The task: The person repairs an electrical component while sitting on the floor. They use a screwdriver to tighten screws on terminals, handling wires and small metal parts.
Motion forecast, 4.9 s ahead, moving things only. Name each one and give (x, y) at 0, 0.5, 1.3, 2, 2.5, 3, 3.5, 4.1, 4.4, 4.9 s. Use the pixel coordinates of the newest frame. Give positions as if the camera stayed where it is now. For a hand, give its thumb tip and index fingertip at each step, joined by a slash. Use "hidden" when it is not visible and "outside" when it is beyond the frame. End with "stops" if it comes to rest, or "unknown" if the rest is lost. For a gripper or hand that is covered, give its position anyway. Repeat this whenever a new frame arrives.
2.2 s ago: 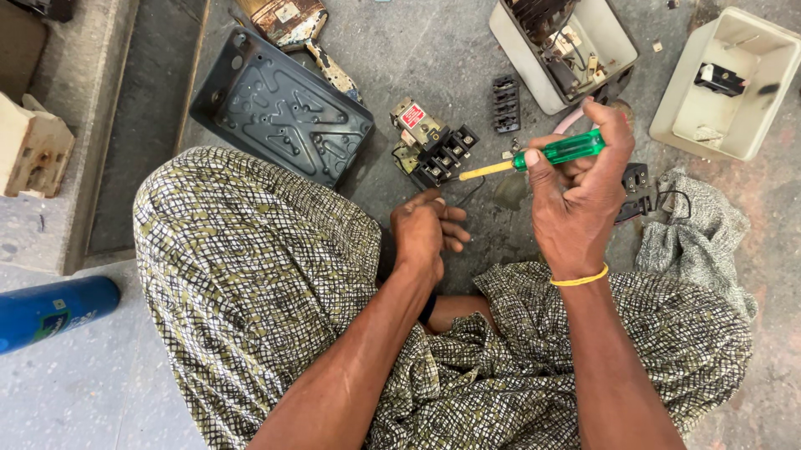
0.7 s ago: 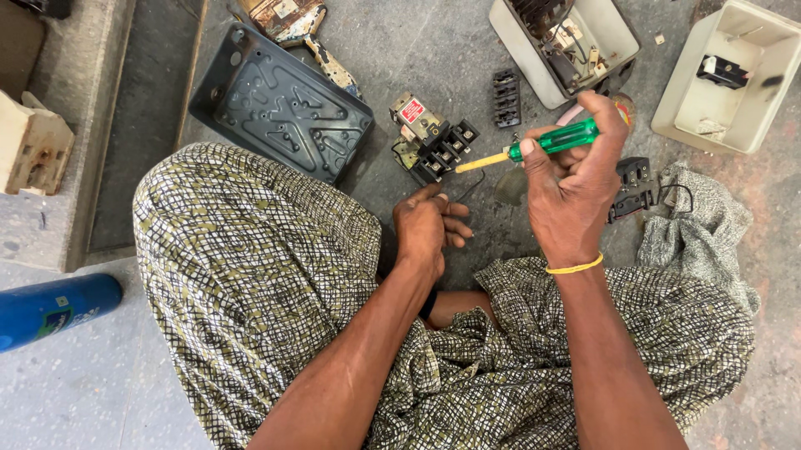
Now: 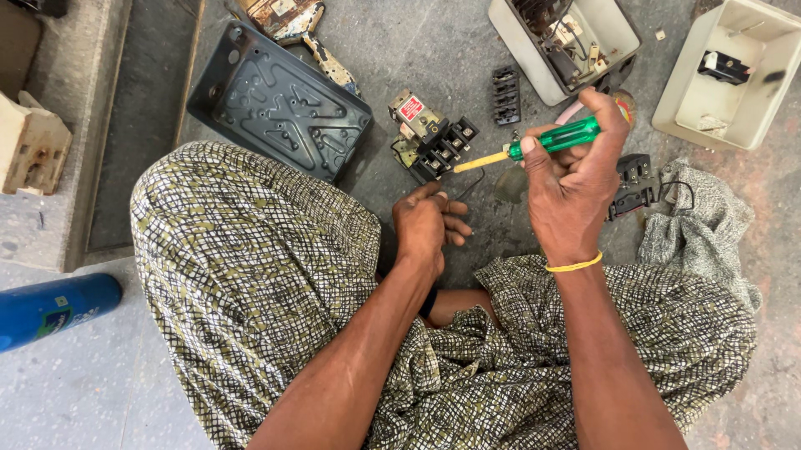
green-handled screwdriver with yellow shaft: (521, 150) (524, 150) (517, 144) (487, 144) (486, 149) (478, 152) (474, 150) stops
left hand: (441, 198)/(439, 184) (441, 198)/(438, 184) (443, 197)/(439, 184) (439, 191)/(444, 185) (439, 183)/(445, 187) stops
right hand: (528, 138)/(584, 104) (533, 137)/(589, 105) (520, 131)/(575, 95) (484, 141)/(512, 87) (482, 151)/(513, 100) (468, 156)/(489, 106) (464, 157)/(483, 98) (459, 159)/(482, 113) (461, 152)/(483, 105) (465, 152)/(489, 102)

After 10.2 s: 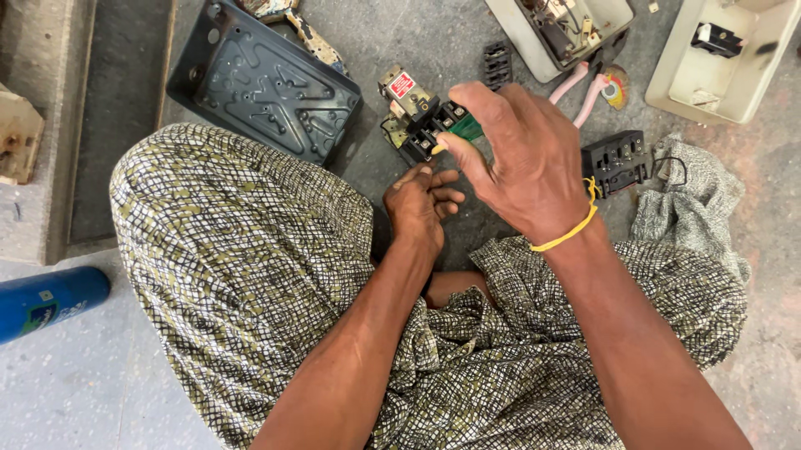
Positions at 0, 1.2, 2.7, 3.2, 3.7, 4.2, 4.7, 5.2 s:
green-handled screwdriver with yellow shaft: (456, 132) (463, 133) (735, 136) (736, 137) (686, 134) (660, 144) (653, 147) (646, 148)
small metal terminal screw: hidden hidden hidden hidden (536, 136) (515, 127) (508, 125) (494, 125)
left hand: (426, 167)/(436, 160) (426, 168)/(434, 163) (556, 155)/(567, 143) (575, 138)/(583, 134) (525, 128)/(534, 128) (504, 122)/(516, 120) (498, 120)/(512, 119) (485, 122)/(496, 120)
right hand: (449, 139)/(461, 83) (464, 143)/(471, 87) outside outside (773, 111)/(768, 120) (742, 133)/(732, 144) (734, 136)/(735, 151) (686, 142)/(756, 145)

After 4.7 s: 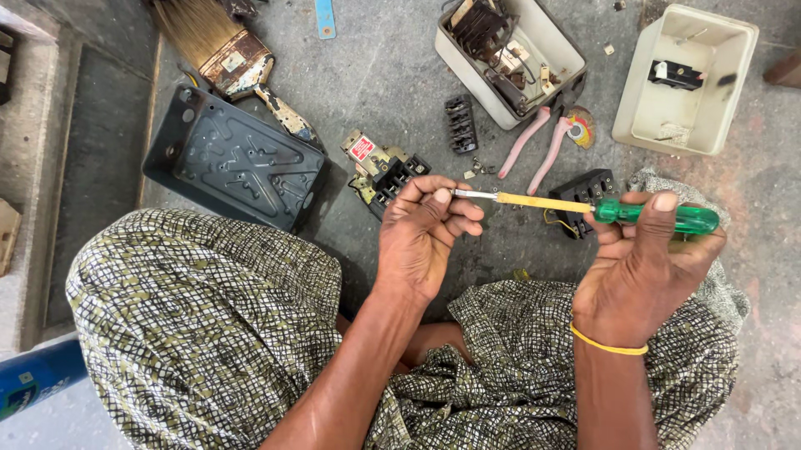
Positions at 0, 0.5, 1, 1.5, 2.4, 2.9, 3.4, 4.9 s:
green-handled screwdriver with yellow shaft: (593, 209) (574, 219) (544, 206) (538, 205) (517, 213) (503, 215) (487, 207) (492, 208)
left hand: (441, 187)/(453, 186) (431, 187)/(442, 184) (433, 198)/(444, 193) (432, 197)/(442, 193) (433, 196)/(444, 195) (427, 196)/(438, 195) (425, 196)/(439, 194) (433, 195)/(442, 191)
right hand: (665, 201)/(675, 212) (609, 215)/(679, 216) (553, 205)/(656, 180) (555, 212)/(662, 172) (530, 213)/(619, 186) (510, 220)/(579, 199) (495, 208)/(559, 174) (500, 206)/(563, 170)

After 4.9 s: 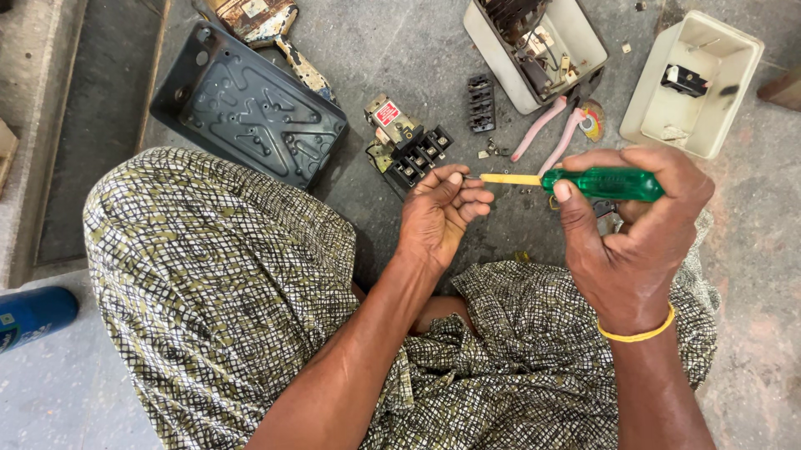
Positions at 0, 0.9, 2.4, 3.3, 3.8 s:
green-handled screwdriver with yellow shaft: (552, 183) (536, 175) (485, 155) (482, 150) (480, 150)
small metal terminal screw: (464, 176) (457, 175) (426, 170) stops
left hand: (455, 173)/(465, 170) (445, 171)/(465, 167) (417, 188)/(430, 179) (416, 183)/(434, 174) (415, 178)/(434, 174)
right hand: (558, 182)/(635, 148) (542, 178)/(605, 147) (490, 149)/(540, 115) (487, 143)/(535, 111) (484, 143)/(530, 109)

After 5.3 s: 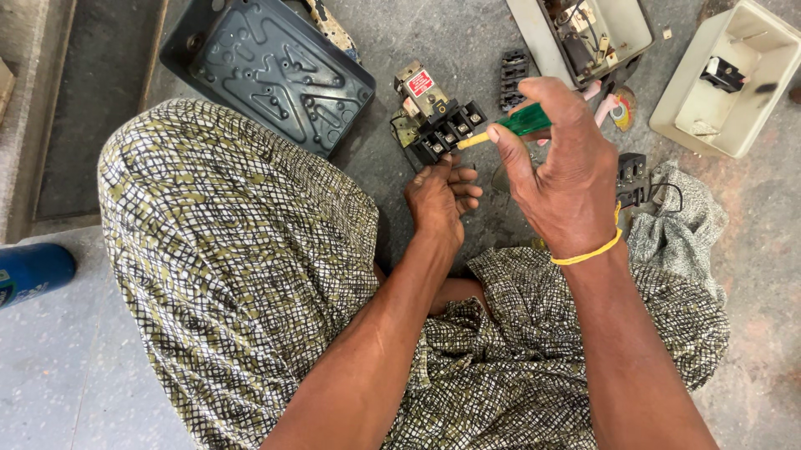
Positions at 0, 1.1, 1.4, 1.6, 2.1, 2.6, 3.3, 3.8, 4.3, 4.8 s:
green-handled screwdriver with yellow shaft: (499, 130) (491, 130) (494, 131) (493, 133) (498, 130) (494, 138) (499, 139) (511, 139) (699, 161) (686, 173)
black and metal contactor with red label: (437, 116) (437, 116) (437, 116) (437, 116) (437, 116) (437, 116) (437, 116) (437, 116) (480, 126) (497, 104)
left hand: (445, 156)/(459, 162) (443, 156)/(455, 162) (443, 154)/(457, 159) (445, 156)/(460, 160) (444, 154)/(457, 161) (446, 158)/(456, 159) (444, 163)/(450, 158) (446, 164)/(450, 160) (465, 162)/(483, 86) (454, 128)/(496, 82)
right hand: (494, 128)/(533, 83) (500, 136)/(519, 84) (500, 135)/(520, 85) (498, 132)/(516, 82) (500, 121)/(516, 79) (489, 139)/(518, 87) (491, 133)/(530, 79) (493, 133)/(541, 83) (778, 154)/(797, 158) (739, 168)/(760, 175)

